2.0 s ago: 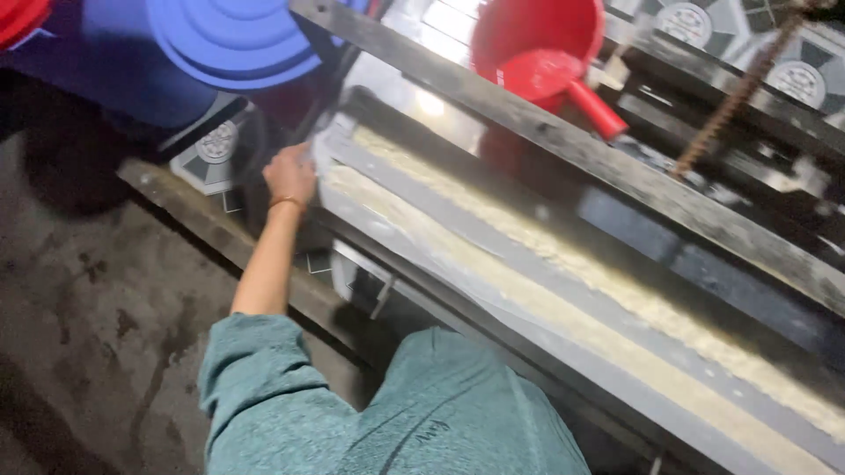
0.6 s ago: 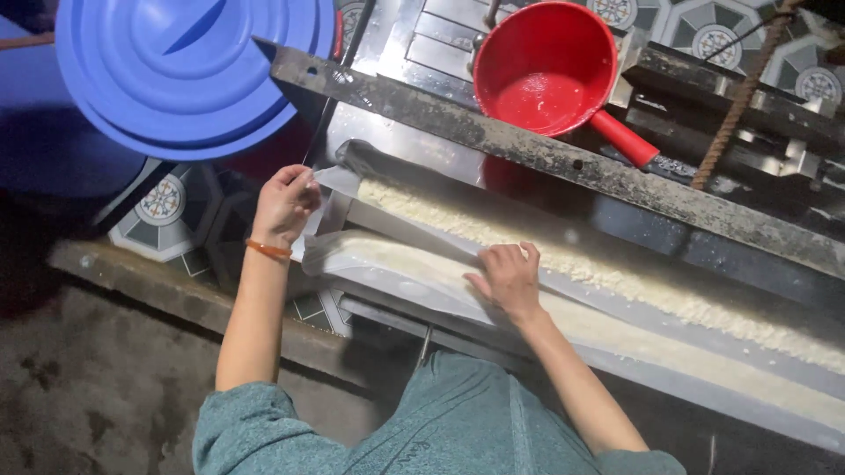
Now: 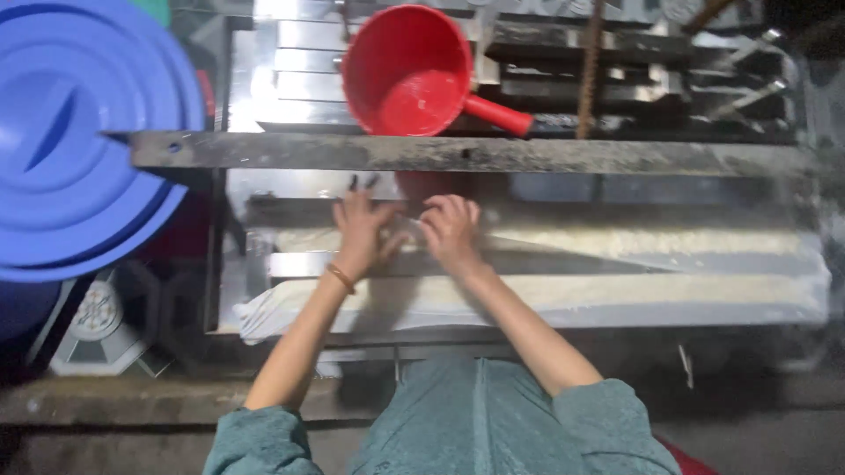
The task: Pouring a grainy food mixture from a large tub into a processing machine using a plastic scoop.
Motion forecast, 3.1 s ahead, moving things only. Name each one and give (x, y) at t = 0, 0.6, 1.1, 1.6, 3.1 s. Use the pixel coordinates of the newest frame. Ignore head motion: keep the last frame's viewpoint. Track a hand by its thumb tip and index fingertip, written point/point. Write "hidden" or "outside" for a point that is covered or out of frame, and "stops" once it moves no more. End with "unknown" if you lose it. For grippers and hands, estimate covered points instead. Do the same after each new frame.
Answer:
white mold lining cloth: (528, 237) (512, 231) (477, 225) (472, 237) (494, 235)
left hand: (396, 233)/(387, 203) (414, 213)/(391, 198) (510, 234)/(509, 207) (657, 246)/(667, 233) (587, 243)/(586, 227)
right hand: (425, 227)/(426, 220) (593, 225)/(620, 191) (836, 312)/outside (780, 276)/(788, 282) (807, 290)/(811, 288)

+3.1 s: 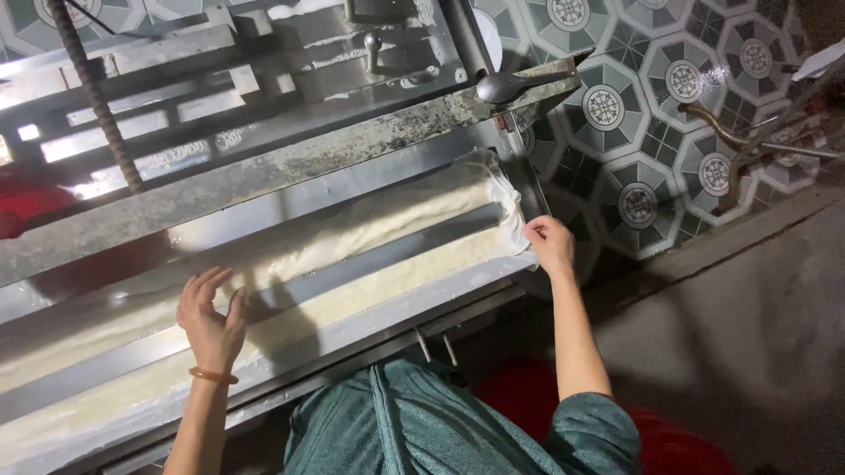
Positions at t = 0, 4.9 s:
left hand: (240, 289)/(230, 273) outside

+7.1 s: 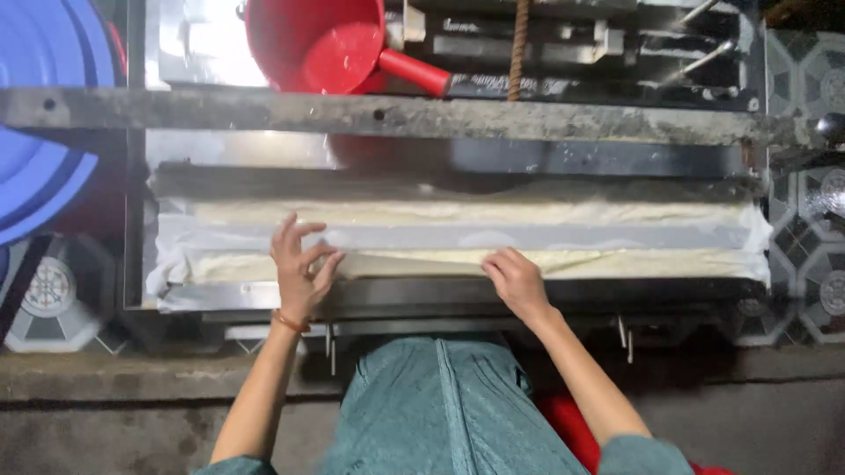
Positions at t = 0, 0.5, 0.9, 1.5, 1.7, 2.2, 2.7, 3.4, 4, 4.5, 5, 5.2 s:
white mold lining cloth: (456, 260) (470, 256) (480, 254) (490, 252) (495, 254) (470, 270) (480, 263) (435, 261) (385, 271) (402, 263) (410, 272) (432, 265)
left hand: (343, 251)/(335, 257) (475, 244)/(466, 248) (456, 240)/(455, 239) (422, 221)/(423, 224) (436, 220)/(433, 222) (367, 311)/(371, 296) (186, 258)/(180, 246) (169, 310)/(156, 302) (195, 276)/(192, 281) (251, 269)/(252, 266) (216, 236)/(211, 223) (228, 222)/(216, 222)
right hand: (484, 263)/(482, 265) (560, 257)/(559, 251) (696, 262)/(695, 267) (757, 229)/(753, 234) (762, 231)/(757, 231) (772, 310)/(770, 304) (492, 297)/(485, 290) (338, 259)/(328, 251) (182, 250)/(192, 246) (248, 231)/(259, 232) (223, 217)/(210, 209) (285, 220)/(273, 215)

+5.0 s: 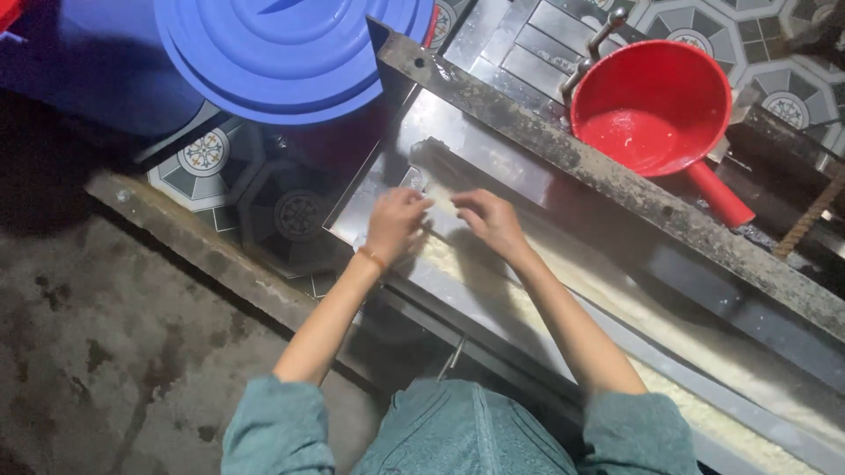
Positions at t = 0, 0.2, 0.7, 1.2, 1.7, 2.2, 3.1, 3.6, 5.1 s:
white mold lining cloth: (581, 350) (587, 349) (603, 358) (629, 377) (615, 374) (617, 377) (669, 413) (650, 398) (743, 430)
left hand: (426, 216)/(432, 204) (432, 207)/(427, 202) (398, 214)/(396, 215) (485, 295)/(494, 297) (521, 358)/(546, 332) (587, 342)/(587, 345) (702, 398)/(715, 406) (652, 415)/(658, 417) outside
right hand: (460, 210)/(453, 198) (500, 240)/(493, 230) (512, 276)/(512, 257) (509, 319)/(509, 308) (604, 390)/(614, 373) (729, 428)/(724, 428) (811, 471)/(811, 468) outside outside

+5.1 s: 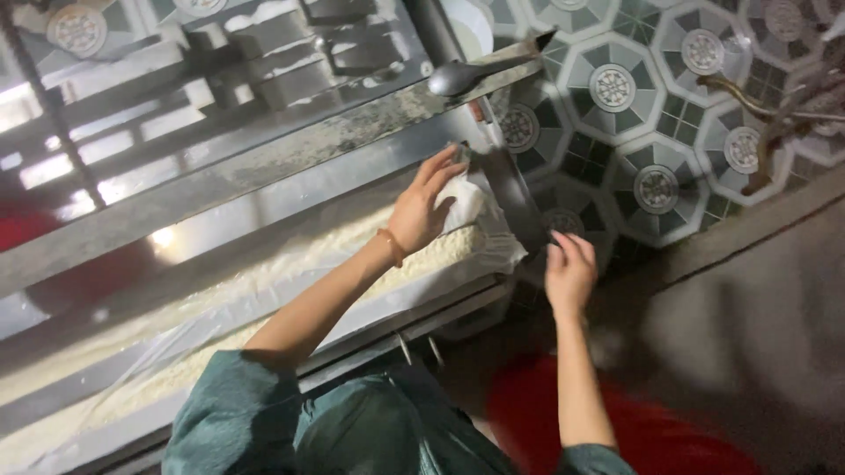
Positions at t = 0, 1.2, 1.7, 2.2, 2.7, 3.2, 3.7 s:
red plastic scoop: (20, 237) (20, 237) (20, 237) (20, 237) outside (17, 178) (68, 355)
white mold lining cloth: (264, 323) outside outside outside outside outside outside
left hand: (453, 198)/(464, 166) outside outside outside outside outside outside
right hand: (554, 245)/(555, 234) (174, 354)/(161, 345) (143, 330)/(136, 326) (36, 301)/(22, 304) outside outside (47, 428)/(61, 415)

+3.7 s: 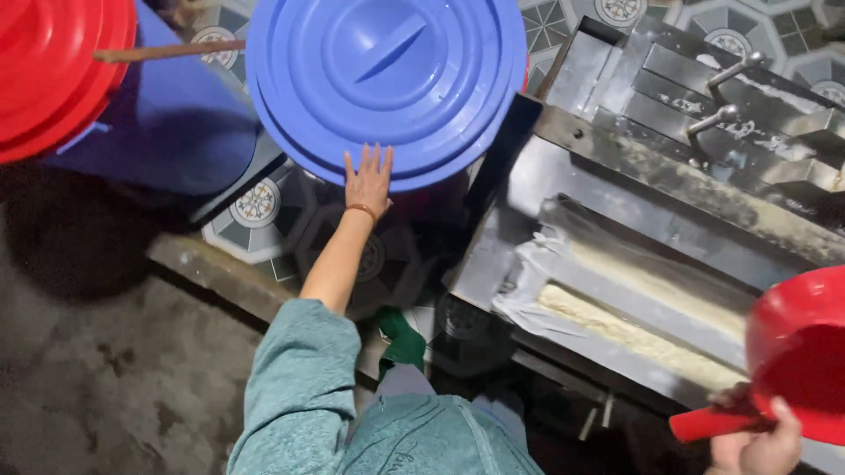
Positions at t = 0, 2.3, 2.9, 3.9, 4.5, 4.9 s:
red plastic scoop: (799, 356) (371, 95) (495, 278) (630, 269) (677, 293) (746, 328)
round blue tub lid: (385, 55) outside (366, 58) stops
left hand: (390, 202)/(390, 147) (176, 115)/(108, 43) (380, 185)/(387, 152) (520, 346)/(525, 342) (531, 346)/(533, 348) (502, 346)/(520, 336)
right hand: (776, 403)/(755, 389) (382, 118)/(378, 129) (478, 328)/(464, 336) (667, 329)/(662, 326) (728, 364)/(738, 343) (808, 408)/(828, 367)

